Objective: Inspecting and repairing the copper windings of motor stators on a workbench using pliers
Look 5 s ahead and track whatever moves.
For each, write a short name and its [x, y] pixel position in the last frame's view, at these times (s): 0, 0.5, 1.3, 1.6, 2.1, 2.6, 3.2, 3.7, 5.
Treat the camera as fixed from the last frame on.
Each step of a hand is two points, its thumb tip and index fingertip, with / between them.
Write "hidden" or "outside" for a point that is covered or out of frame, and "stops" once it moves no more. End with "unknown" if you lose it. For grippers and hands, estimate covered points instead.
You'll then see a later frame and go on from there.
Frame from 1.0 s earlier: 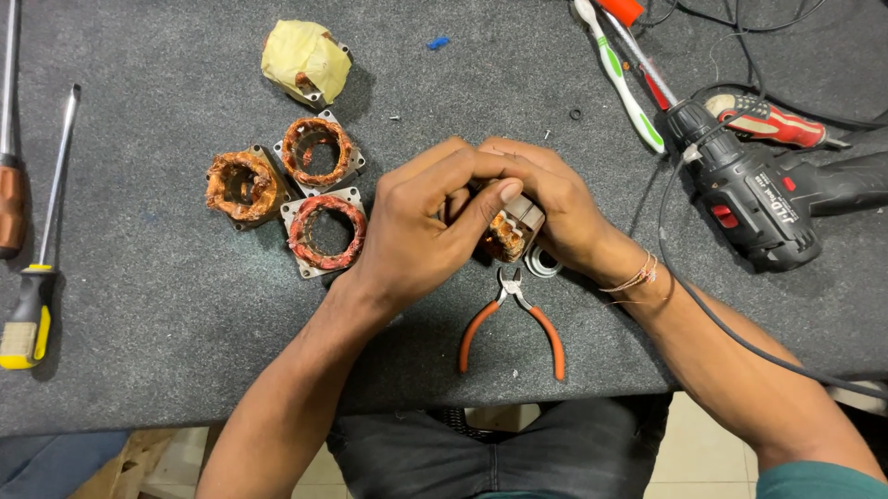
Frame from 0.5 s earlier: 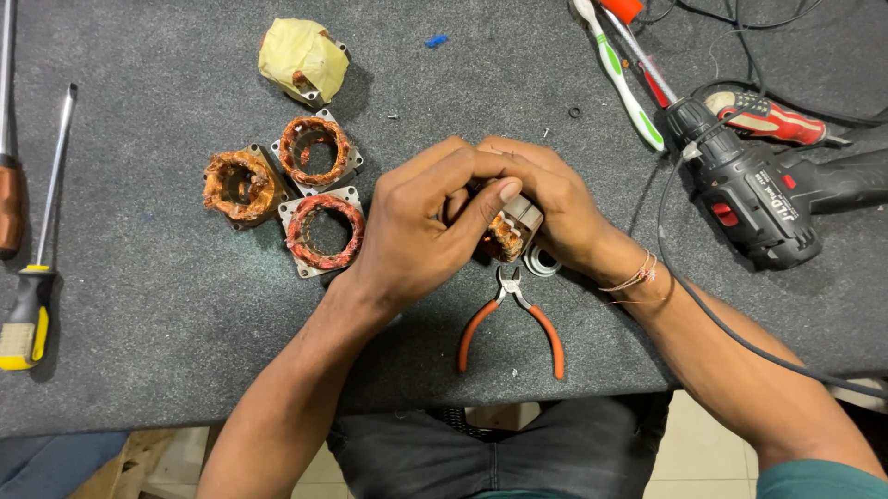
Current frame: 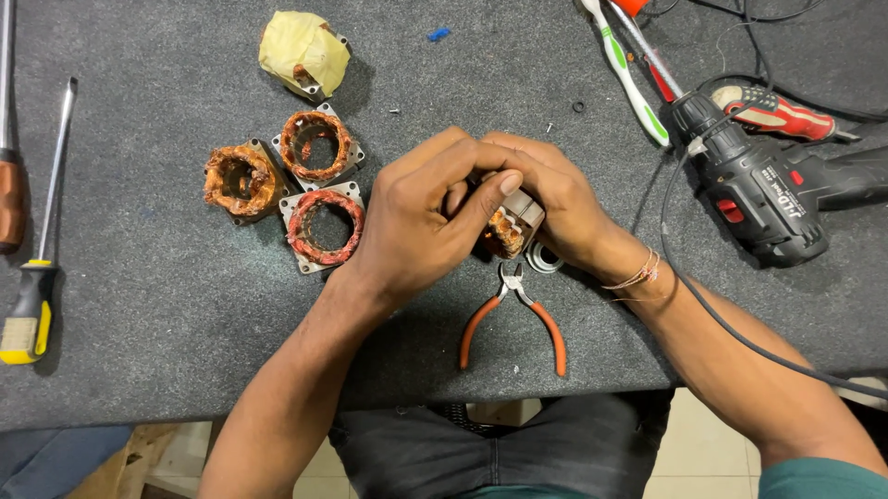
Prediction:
square metal stator with copper windings: [512, 223] [503, 220] [498, 217] [498, 221] [497, 223] [496, 222] [513, 187] [513, 199] [535, 149]
left hand: [513, 176]/[519, 166] [503, 161]/[510, 162] [490, 158]/[494, 157] [475, 144]/[484, 139] [476, 145]/[485, 134] [464, 136]/[477, 122] [426, 104]/[437, 96] [497, 156]/[501, 132] [429, 118]/[450, 106]
right hand: [494, 167]/[461, 191] [498, 145]/[453, 148] [494, 155]/[475, 177] [479, 159]/[473, 199] [480, 157]/[485, 195] [477, 169]/[467, 191] [505, 122]/[467, 154] [503, 135]/[471, 147] [549, 87]/[486, 115]

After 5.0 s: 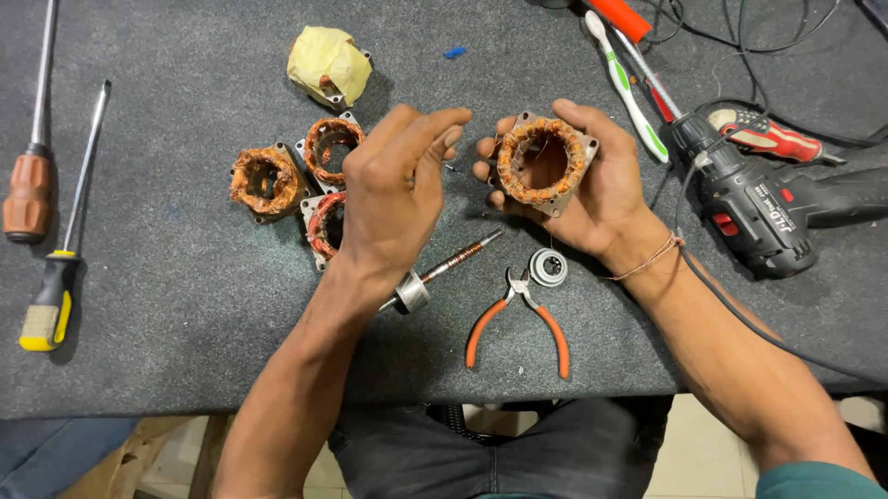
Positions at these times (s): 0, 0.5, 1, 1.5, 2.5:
square metal stator with copper windings: [542, 162] [540, 159] [578, 130] [555, 141] [548, 141]
left hand: [446, 130]/[466, 119] [429, 117]/[451, 108] [415, 120]/[426, 94] [376, 111]/[405, 78] [533, 201]/[495, 157]
right hand: [557, 106]/[497, 129] [556, 107]/[502, 126] [613, 86]/[559, 90] [578, 97]/[525, 106] [588, 94]/[527, 104]

